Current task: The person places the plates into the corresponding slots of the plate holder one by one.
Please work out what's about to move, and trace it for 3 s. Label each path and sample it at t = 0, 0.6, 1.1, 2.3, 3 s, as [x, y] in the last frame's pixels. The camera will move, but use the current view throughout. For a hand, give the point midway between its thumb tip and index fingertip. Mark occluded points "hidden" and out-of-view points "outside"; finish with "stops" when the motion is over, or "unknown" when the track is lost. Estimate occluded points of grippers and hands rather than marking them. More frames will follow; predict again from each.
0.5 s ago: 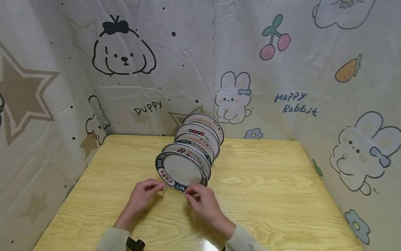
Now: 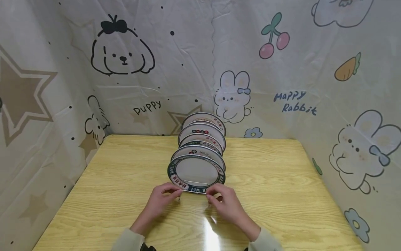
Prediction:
left hand: [183, 189] [196, 192] [196, 192] [196, 191] [158, 179]
right hand: [206, 194] [219, 193] [220, 193] [219, 192] [252, 182]

